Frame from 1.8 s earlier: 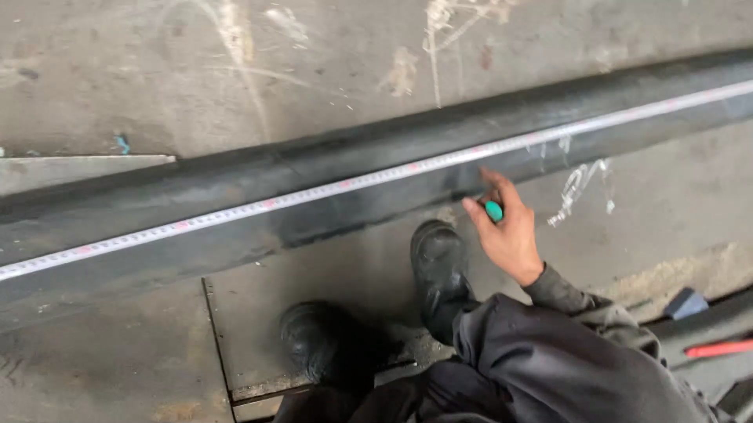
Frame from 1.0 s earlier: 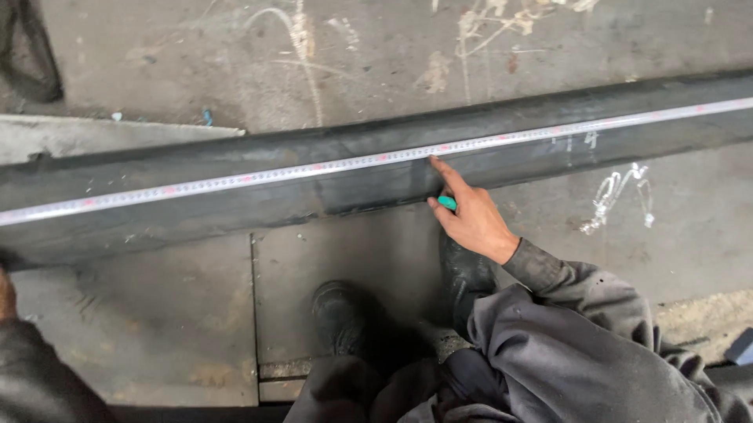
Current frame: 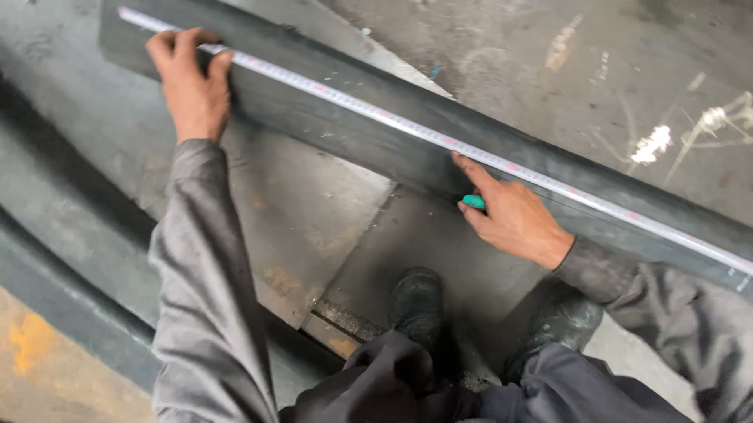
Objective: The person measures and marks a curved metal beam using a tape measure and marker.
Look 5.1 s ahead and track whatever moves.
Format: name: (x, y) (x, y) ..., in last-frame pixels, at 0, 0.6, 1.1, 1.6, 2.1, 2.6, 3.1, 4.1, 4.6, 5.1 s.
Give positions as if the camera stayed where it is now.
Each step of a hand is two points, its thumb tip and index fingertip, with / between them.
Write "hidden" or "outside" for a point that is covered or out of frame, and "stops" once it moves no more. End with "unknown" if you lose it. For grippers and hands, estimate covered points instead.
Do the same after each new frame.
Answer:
white measuring tape strip: (424, 134) (350, 116) (362, 121) (292, 97) (329, 124) (323, 125) (321, 124) (326, 124) (336, 126) (362, 135)
green marker pen: (473, 202) (374, 161) (365, 156) (308, 95) (255, 76) (249, 76) (249, 77) (252, 76) (253, 73) (420, 124)
left hand: (223, 59)/(209, 42) (217, 60)/(198, 45) (213, 57)/(193, 44) (209, 60)/(189, 47) (208, 63)/(186, 49) (205, 63)/(185, 50) (204, 62)/(184, 51) (206, 63)/(177, 42) (205, 59)/(162, 40) (204, 59)/(160, 39)
right hand: (464, 207)/(459, 149) (370, 171)/(354, 115) (357, 166)/(345, 112) (280, 77)/(296, 84) (238, 82)/(243, 71) (232, 82)/(236, 70) (231, 81)/(236, 71) (235, 83)/(241, 70) (235, 79)/(241, 63) (397, 144)/(402, 127)

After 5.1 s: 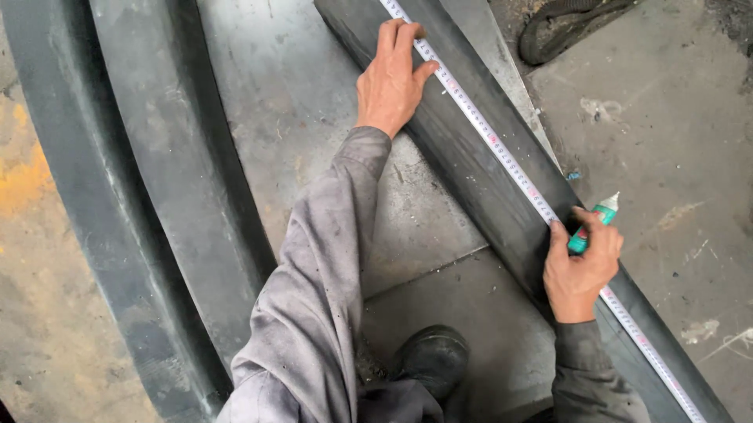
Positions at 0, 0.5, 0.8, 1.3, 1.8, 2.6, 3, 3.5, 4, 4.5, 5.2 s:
white measuring tape strip: (539, 203) (538, 205) (536, 205) (528, 199) (507, 167) (498, 154) (500, 158) stops
green marker pen: (593, 223) (578, 218) (573, 215) (563, 205) (542, 173) (535, 158) stops
left hand: (436, 63)/(420, 28) (434, 64)/(416, 30) (433, 65)/(414, 30) (430, 64)/(411, 26) (424, 61)/(404, 24) (424, 60)/(404, 26) (423, 60)/(403, 25) (424, 60)/(404, 27) (424, 60)/(404, 28) (423, 60)/(405, 30) (425, 62)/(407, 42)
right hand: (556, 225)/(574, 216) (548, 219)/(557, 215) (544, 215)/(553, 211) (534, 208)/(545, 200) (516, 176)/(527, 168) (505, 162)/(518, 152) (506, 165)/(518, 157) stops

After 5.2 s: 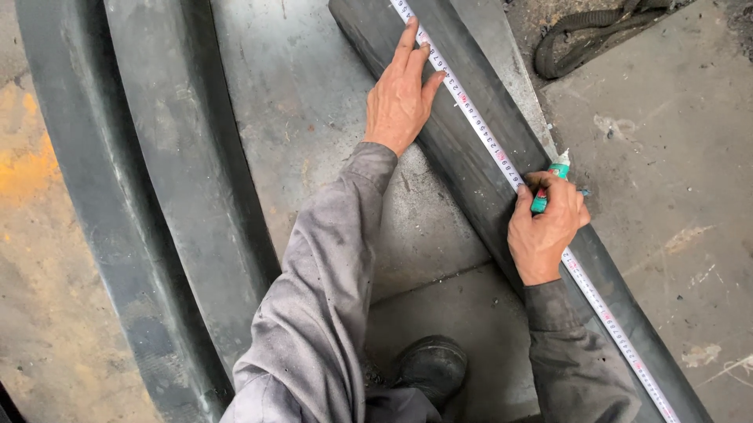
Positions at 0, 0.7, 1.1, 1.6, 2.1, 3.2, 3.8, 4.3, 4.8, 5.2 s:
white measuring tape strip: (515, 180) (512, 180) (514, 179) (515, 178) (516, 177) (518, 177) (522, 180) (525, 185) (482, 126) (450, 91)
green marker pen: (549, 183) (548, 183) (549, 182) (550, 183) (552, 183) (553, 183) (555, 178) (567, 181) outside outside
left hand: (441, 75)/(425, 53) (438, 76)/(423, 51) (439, 74)/(424, 52) (442, 76)/(425, 58) (443, 73)/(424, 58) (448, 76)/(436, 34) (450, 74)/(441, 34) (446, 75)/(437, 36) (442, 73)/(435, 29) (432, 75)/(425, 42)
right hand: (521, 190)/(530, 181) (519, 189)/(527, 183) (522, 188)/(529, 182) (524, 190)/(529, 183) (525, 190)/(530, 184) (527, 190)/(531, 184) (527, 186)/(534, 179) (537, 192)/(551, 173) outside outside

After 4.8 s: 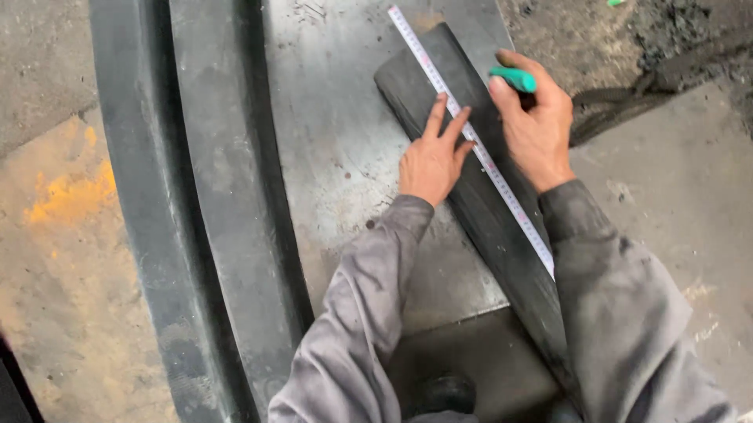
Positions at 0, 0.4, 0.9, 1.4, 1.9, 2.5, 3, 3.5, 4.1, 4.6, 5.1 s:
white measuring tape strip: (508, 196) (479, 162) (479, 163) (478, 161) (479, 160) (480, 162) (532, 223) (543, 263) outside (615, 400) (670, 405)
green marker pen: (513, 79) (440, 32) (436, 40) (432, 41) (433, 41) (440, 37) (616, 180) outside outside outside hidden
left hand: (472, 145)/(468, 108) (462, 145)/(457, 116) (463, 146)/(456, 119) (461, 144)/(455, 124) (463, 145)/(455, 124) (465, 144)/(460, 115) (479, 145)/(476, 105) (512, 218)/(492, 173) outside outside outside
right hand: (496, 82)/(503, 56) (426, 34)/(429, 31) (421, 45)/(425, 40) (418, 46)/(422, 39) (420, 45)/(423, 38) (428, 42)/(429, 31) (601, 176)/(596, 163) outside outside outside outside

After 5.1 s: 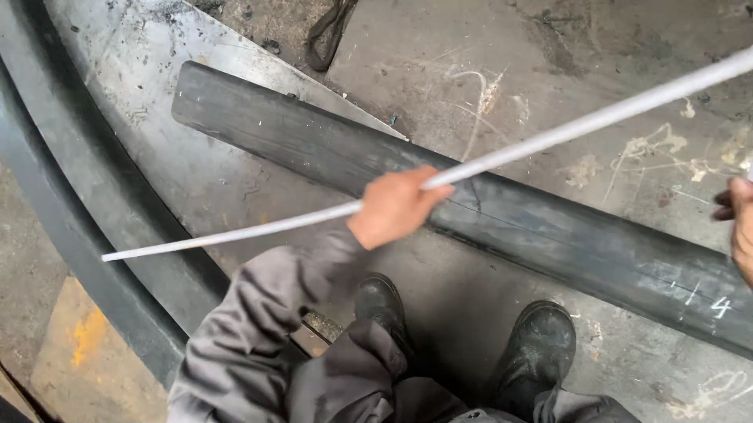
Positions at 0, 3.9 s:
white measuring tape strip: (453, 175) (508, 269)
left hand: (450, 190)/(441, 183) (403, 268)/(394, 257)
right hand: (728, 194)/(708, 207) outside

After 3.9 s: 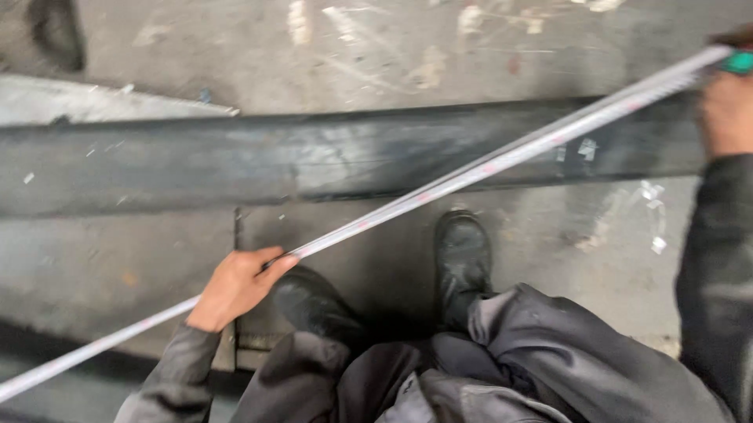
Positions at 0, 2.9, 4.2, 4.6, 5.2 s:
white measuring tape strip: (394, 209) (318, 235) hidden hidden hidden
green marker pen: (739, 61) hidden (692, 254) outside hidden
left hand: (293, 262)/(282, 253) (312, 244)/(310, 242) unknown
right hand: (749, 81)/(745, 62) (495, 181)/(486, 177) (641, 285)/(655, 257) unknown

